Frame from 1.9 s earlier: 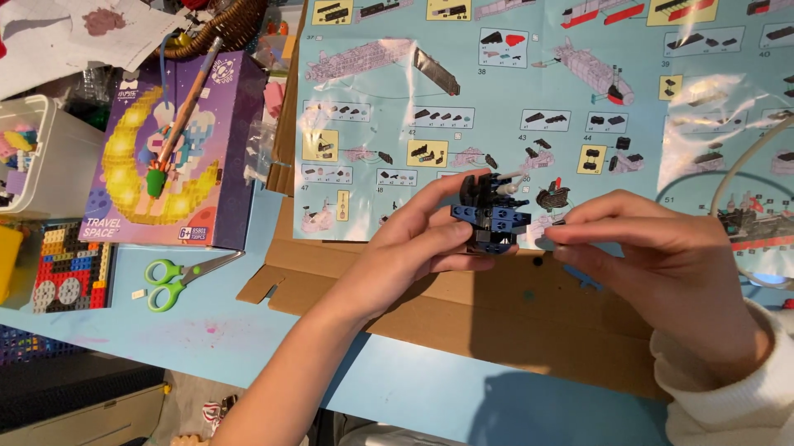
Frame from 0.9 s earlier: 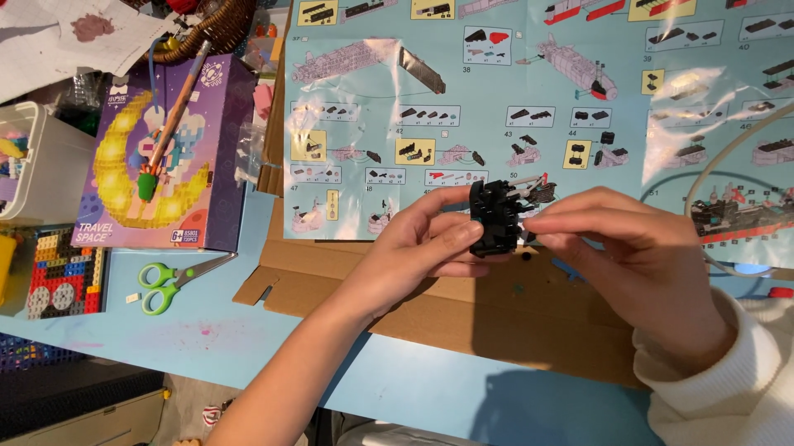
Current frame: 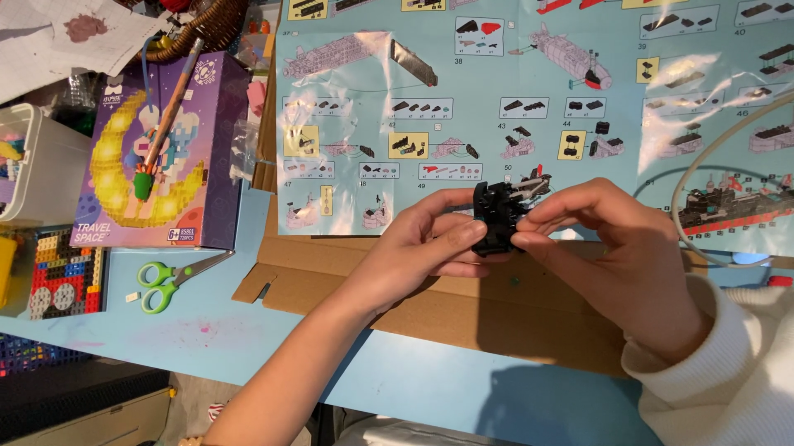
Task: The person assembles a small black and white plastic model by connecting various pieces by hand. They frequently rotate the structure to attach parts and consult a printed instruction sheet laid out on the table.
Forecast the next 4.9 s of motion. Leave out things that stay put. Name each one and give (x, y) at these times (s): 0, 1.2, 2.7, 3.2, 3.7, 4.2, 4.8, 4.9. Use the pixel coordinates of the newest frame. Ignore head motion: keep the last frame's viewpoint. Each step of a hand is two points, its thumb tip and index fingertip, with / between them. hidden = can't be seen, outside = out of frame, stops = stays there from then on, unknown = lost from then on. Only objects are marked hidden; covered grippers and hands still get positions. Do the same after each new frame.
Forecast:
small black curved piece: hidden hidden hidden (550, 216) (533, 219) (530, 225) (521, 227) (521, 227)
right hand: (521, 242)/(539, 220) (532, 236)/(527, 222) (538, 240)/(534, 219) (560, 230)/(562, 201) (554, 220)/(541, 205) (549, 225)/(546, 210) (537, 228)/(533, 215) (537, 227)/(533, 214)

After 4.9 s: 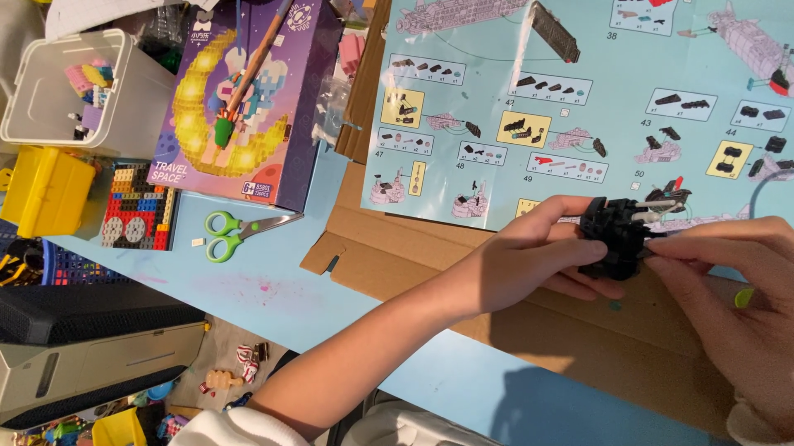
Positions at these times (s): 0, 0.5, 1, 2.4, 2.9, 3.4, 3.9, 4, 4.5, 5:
black brick model: (613, 237) (614, 238) (637, 273) (577, 188) (489, 107) (542, 142) (540, 149) (542, 150) (558, 179) (587, 217)
small black curved piece: (646, 253) (648, 253) (748, 237) (705, 232) (654, 345) (656, 335) stops
tiny white piece: hidden hidden hidden hidden hidden (588, 246) (583, 244) (585, 246) (595, 264) (629, 260)
blue printed instruction sheet: (681, 105) (681, 105) (681, 105) (681, 105) (681, 105) (692, 84) (721, 104) stops
left hand: (599, 244)/(612, 219) (599, 246)/(612, 218) (616, 282)/(640, 248) (540, 196)/(562, 174) (468, 138)/(487, 108) (514, 167)/(532, 122) (512, 172)/(530, 138) (511, 171)/(531, 139) (536, 197)/(549, 158) (571, 243)/(577, 153)
right hand: (661, 254)/(662, 238) (666, 253)/(664, 238) (757, 246)/(728, 227) (722, 234)/(711, 208) (671, 352)/(646, 343) (692, 262)/(684, 229) (594, 246)/(599, 238) (599, 248)/(595, 241) (613, 267)/(599, 263) (648, 265)/(632, 255)

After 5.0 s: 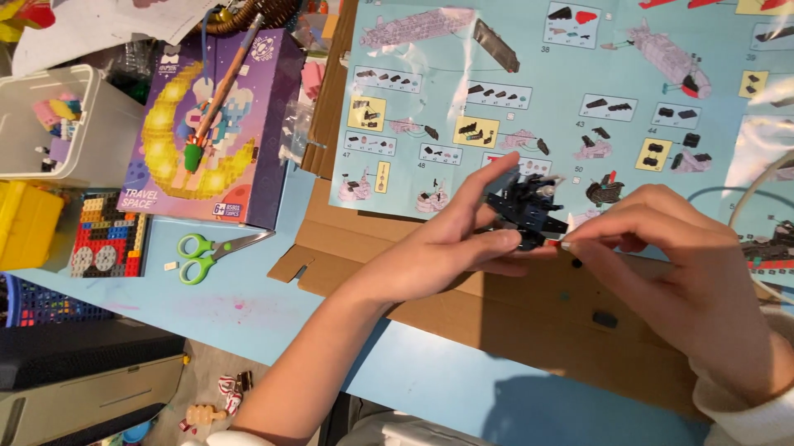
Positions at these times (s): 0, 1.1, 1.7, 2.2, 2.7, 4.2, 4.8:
black brick model: (526, 209) (540, 204) (548, 205) (548, 207) (552, 213) (565, 226) (575, 241)
tiny white piece: (566, 245) (560, 239) (565, 240) (566, 239) (567, 241) (582, 245) (586, 244)
left hand: (512, 233)/(514, 154) (540, 237)/(536, 162) (546, 232)/(537, 168) (552, 235)/(543, 173) (554, 246)/(547, 178) (548, 242)/(560, 189) (558, 243)/(581, 217)
right hand: (582, 248)/(569, 241) (580, 239)/(567, 224) (587, 240)/(568, 230) (583, 236)/(571, 226) (587, 244)/(574, 233) (599, 260)/(585, 236) (585, 291)/(596, 235)

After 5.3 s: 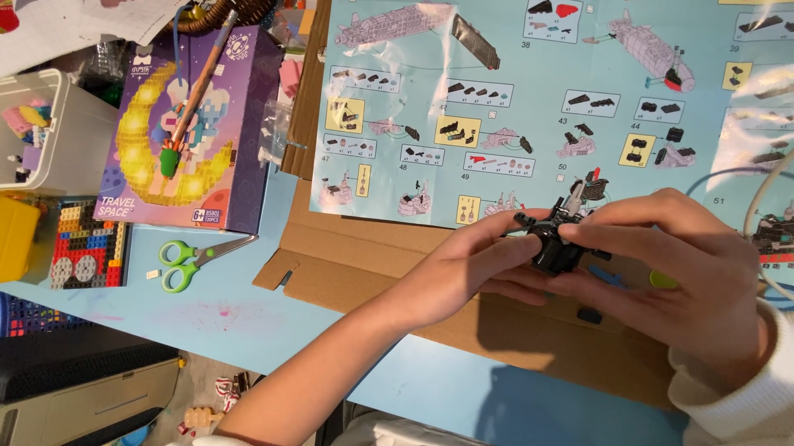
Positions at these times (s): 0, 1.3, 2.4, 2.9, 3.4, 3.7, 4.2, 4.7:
black brick model: (557, 239) (552, 237) (551, 211) stops
left hand: (532, 238)/(559, 219) (528, 240)/(553, 215) (535, 250)/(535, 166) stops
right hand: (561, 279)/(570, 228) (562, 276)/(567, 230) (568, 256)/(572, 242) (573, 249)/(563, 243) (582, 249)/(568, 238) (577, 248)/(565, 236) (573, 255)/(577, 235) (568, 252)/(578, 239)

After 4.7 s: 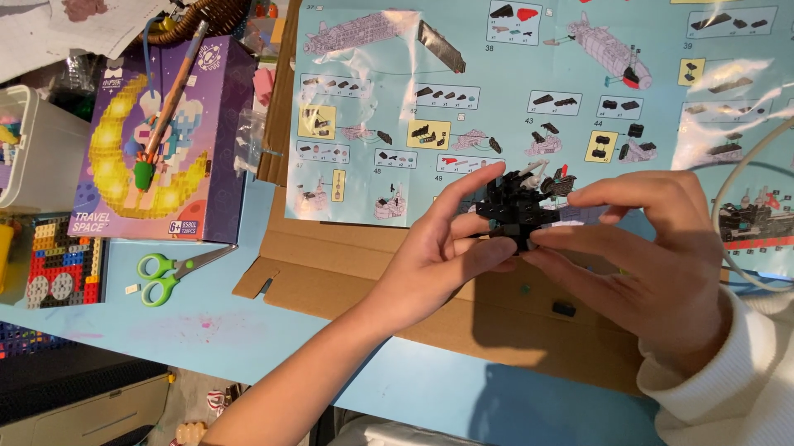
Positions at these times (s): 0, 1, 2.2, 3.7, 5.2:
black brick model: (515, 208) (508, 213) (517, 232) (483, 177) (277, 105)
tiny white piece: hidden hidden (527, 233) (505, 212) (316, 140)
blue printed instruction sheet: (556, 103) (556, 103) (556, 103) (556, 103) (604, 73)
left hand: (504, 246)/(501, 168) (496, 238)/(496, 178) (500, 235)/(512, 214) (486, 226)/(453, 143) (310, 164)/(214, 94)
right hand: (534, 246)/(542, 233) (533, 255)/(535, 235) (524, 291)/(538, 227) (563, 213)/(553, 156) (651, 90)/(654, 85)

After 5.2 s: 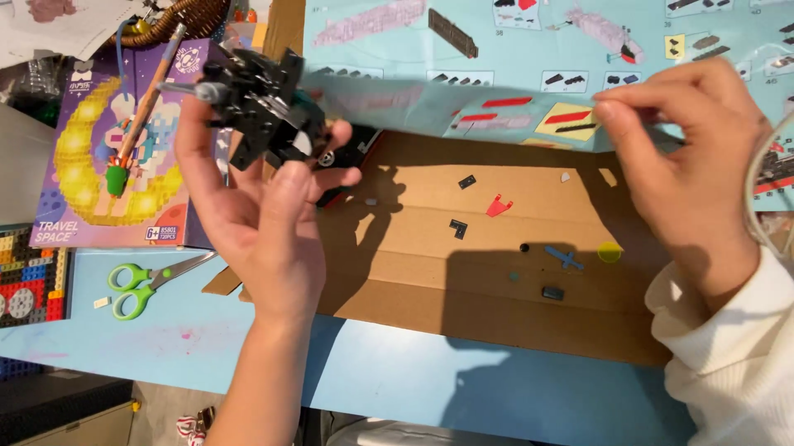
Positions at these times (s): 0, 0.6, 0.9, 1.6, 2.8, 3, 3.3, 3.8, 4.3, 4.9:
black brick model: (263, 109) (432, 159) (428, 160) (480, 196) (507, 226) (503, 224) (500, 224) (496, 227) stops
tiny white piece: (301, 144) (455, 192) (448, 192) hidden hidden hidden hidden hidden hidden hidden
tiny white piece: (566, 177) hidden hidden (527, 234) hidden hidden (507, 243) (504, 239) stops
blue printed instruction sheet: (564, 81) (547, 86) stops
left hand: (297, 166)/(198, 99) (439, 207)/(405, 128) (433, 205)/(403, 129) (467, 236)/(468, 157) (487, 242)/(508, 188) (486, 240)/(503, 193) (483, 235)/(499, 197) (485, 236)/(497, 205) (484, 231)/(495, 218) (481, 231)/(495, 225)
right hand: (604, 98)/(606, 93) (577, 184)/(581, 192) (579, 185)/(579, 209) (538, 247)/(560, 234) (521, 259)/(540, 248) (519, 258)/(540, 246) (515, 266)/(536, 251) (506, 268)/(531, 252) (508, 266)/(527, 245) (511, 272)/(537, 248)

